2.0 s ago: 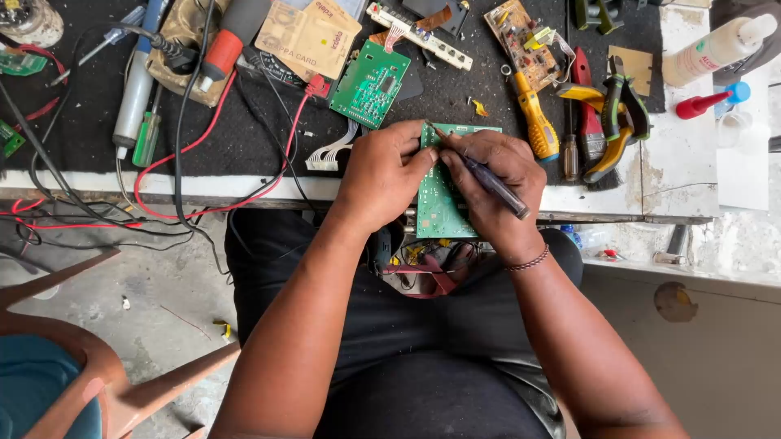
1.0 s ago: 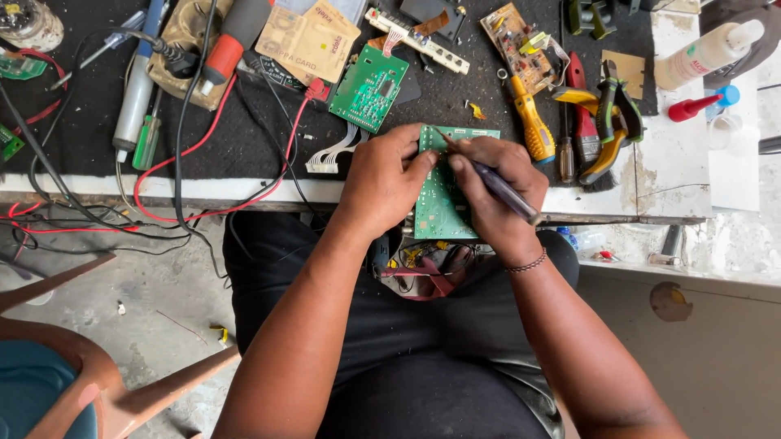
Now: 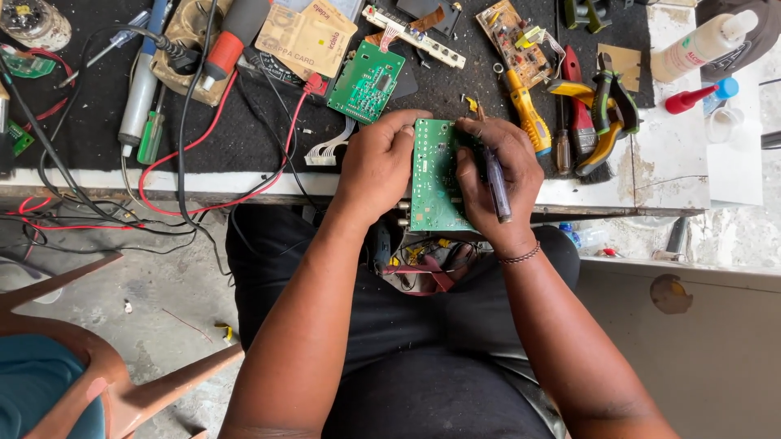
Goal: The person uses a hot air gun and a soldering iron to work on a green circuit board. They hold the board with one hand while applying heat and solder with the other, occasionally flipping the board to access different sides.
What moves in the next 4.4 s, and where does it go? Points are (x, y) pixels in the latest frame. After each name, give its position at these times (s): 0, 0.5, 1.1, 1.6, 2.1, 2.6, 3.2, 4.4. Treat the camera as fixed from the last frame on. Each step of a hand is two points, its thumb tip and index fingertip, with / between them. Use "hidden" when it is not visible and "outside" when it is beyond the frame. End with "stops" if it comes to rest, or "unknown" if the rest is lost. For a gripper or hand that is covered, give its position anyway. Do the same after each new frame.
large green circuit board: (442, 177) (442, 178) (442, 177) (444, 176) (449, 176) (444, 165) (454, 166) (452, 162)
purple-handled screwdriver: (493, 167) (493, 167) (492, 163) (491, 159) (506, 152) (480, 151) (469, 109) (457, 107)
left hand: (407, 126)/(429, 111) (411, 133)/(431, 112) (416, 135)/(430, 113) (416, 153)/(420, 98) (421, 160)/(410, 102) (423, 138)/(418, 87) (450, 187)/(441, 132) outside
right hand: (463, 147)/(465, 123) (463, 147)/(465, 123) (461, 144)/(466, 122) (467, 140)/(464, 119) (484, 130)/(481, 99) (455, 138)/(458, 106) (490, 108)/(471, 68) (537, 139)/(549, 107)

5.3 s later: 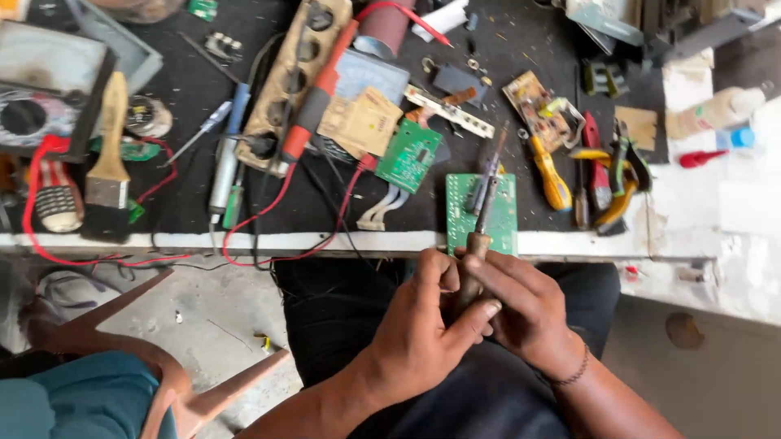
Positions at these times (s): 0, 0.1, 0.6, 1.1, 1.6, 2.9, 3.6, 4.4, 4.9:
purple-handled screwdriver: (489, 171) (489, 171) (489, 171) (489, 171) (494, 192) (514, 171) stops
soldering iron: (475, 250) (485, 255) (609, 250) (535, 198) (583, 192) (690, 216) (539, 243) (521, 250) (519, 249)
orange and grey desoldering pump: (317, 100) (317, 100) (347, 102) (307, 99) (397, 162) (386, 191) (357, 169) (402, 197) (431, 211)
left hand: (492, 306)/(451, 291) (506, 316)/(465, 294) (355, 144)/(337, 124) (316, 131)/(292, 108) (420, 206)/(411, 147) (365, 188)/(422, 218) (373, 172)/(398, 189) (436, 200)/(427, 194) (452, 236)/(436, 211)
right hand: (477, 310)/(470, 263) (480, 306)/(476, 268) (598, 279)/(612, 250) (476, 245)/(515, 209) (539, 213)/(564, 195) (752, 269)/(699, 226) (557, 260)/(548, 234) (531, 270)/(533, 245) (527, 269)/(530, 243)

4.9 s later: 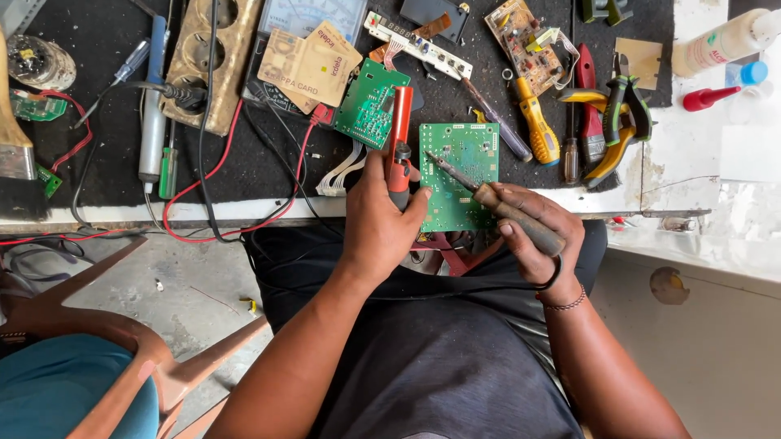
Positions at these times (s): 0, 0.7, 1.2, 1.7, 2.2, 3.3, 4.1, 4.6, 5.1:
orange and grey desoldering pump: (399, 161) (401, 152) (400, 152) (346, 90) (346, 74) (390, 107) (372, 99) (391, 151) (406, 157)
left hand: (421, 189)/(402, 161) (421, 182)/(403, 155) (419, 176)/(404, 154) (371, 100)/(359, 57) (363, 74)/(379, 57) (428, 113)/(418, 109) (414, 89)/(410, 86) (420, 164)/(405, 152) (422, 178)/(412, 160)

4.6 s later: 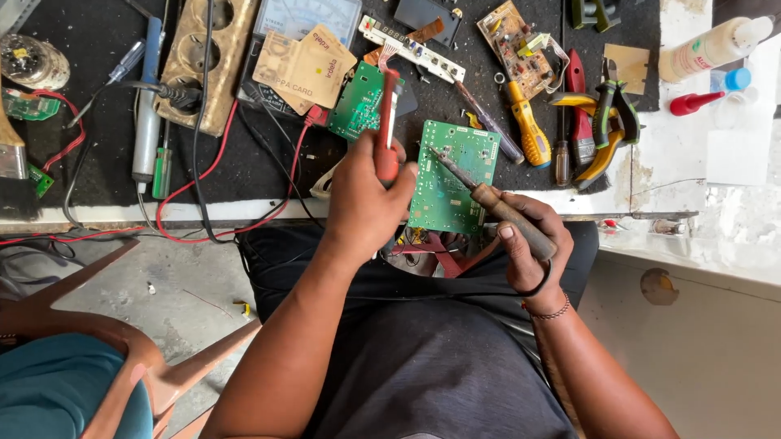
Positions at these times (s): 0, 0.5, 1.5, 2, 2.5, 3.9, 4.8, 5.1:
soldering iron: (493, 202) (489, 202) (479, 211) (476, 211) (475, 210) (500, 206) (495, 193) (483, 214)
orange and grey desoldering pump: (386, 152) (401, 159) (397, 161) (404, 166) (283, 152) (304, 103) (309, 115) (311, 115)
small green circuit board with ribbon cable: (360, 104) (373, 112) (379, 113) stops
left hand: (414, 165)/(400, 153) (416, 180)/(407, 161) (414, 180)/(404, 160) (422, 181)/(406, 160) (211, 140)/(324, 195) (305, 92)/(304, 73) (315, 106)/(305, 89) (332, 114)/(320, 96)
right hand: (508, 223)/(512, 200) (503, 222)/(506, 199) (476, 239)/(490, 210) (478, 237)/(489, 210) (482, 238)/(491, 211) (502, 239)/(513, 202) (482, 233)/(501, 217) (481, 240)/(485, 206)

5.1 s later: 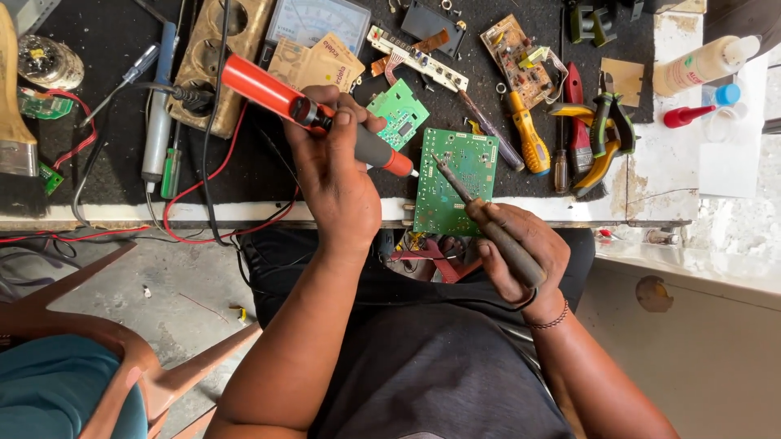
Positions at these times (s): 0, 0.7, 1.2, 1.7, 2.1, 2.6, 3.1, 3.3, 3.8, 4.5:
soldering iron: (486, 218) (480, 218) (479, 217) (479, 216) (477, 216) (478, 216) (478, 216) (479, 216) (479, 217) (494, 201)
orange and grey desoldering pump: (323, 118) (340, 123) (340, 120) (339, 120) (339, 118) (352, 101) (365, 102) (368, 103) (405, 110) (345, 110)
left hand: (344, 118)/(333, 100) (363, 120)/(355, 107) (364, 118)/(355, 102) (364, 117)/(355, 102) (364, 116)/(354, 98) (381, 106)/(366, 70) (395, 106)/(386, 72) (398, 110)/(388, 73) (437, 129)/(435, 109) (376, 113)/(371, 91)
right hand: (485, 243)/(488, 210) (472, 239)/(481, 208) (471, 239)/(479, 207) (476, 235)/(481, 204) (473, 239)/(480, 206) (476, 240)/(480, 209) (478, 239)/(481, 209) (478, 240)/(482, 208) (474, 239)/(481, 206) (497, 226)/(506, 193)

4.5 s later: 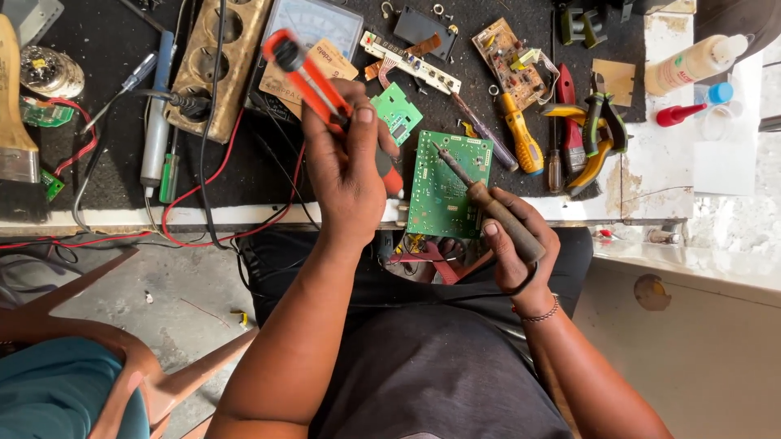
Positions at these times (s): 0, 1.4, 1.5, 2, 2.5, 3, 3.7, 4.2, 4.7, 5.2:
soldering iron: (487, 200) (473, 204) (473, 204) (470, 206) (470, 206) (464, 208) (468, 205) (472, 201) (478, 198) (479, 197)
orange and grey desoldering pump: (334, 112) (406, 170) stops
left hand: (365, 114)/(359, 93) (416, 189)/(406, 167) (416, 190)/(404, 167) (416, 189)/(404, 168) (415, 189)/(404, 170) (415, 188)/(403, 171) (415, 187)/(403, 170) (415, 189)/(403, 169) (416, 189)/(404, 171) (417, 190)/(403, 177)
right hand: (490, 225)/(498, 192) (468, 225)/(479, 196) (467, 226)/(478, 196) (463, 227)/(473, 197) (463, 228)/(472, 199) (459, 229)/(468, 199) (460, 228)/(470, 196) (465, 222)/(471, 193) (482, 216)/(488, 189) (482, 214)/(490, 188)

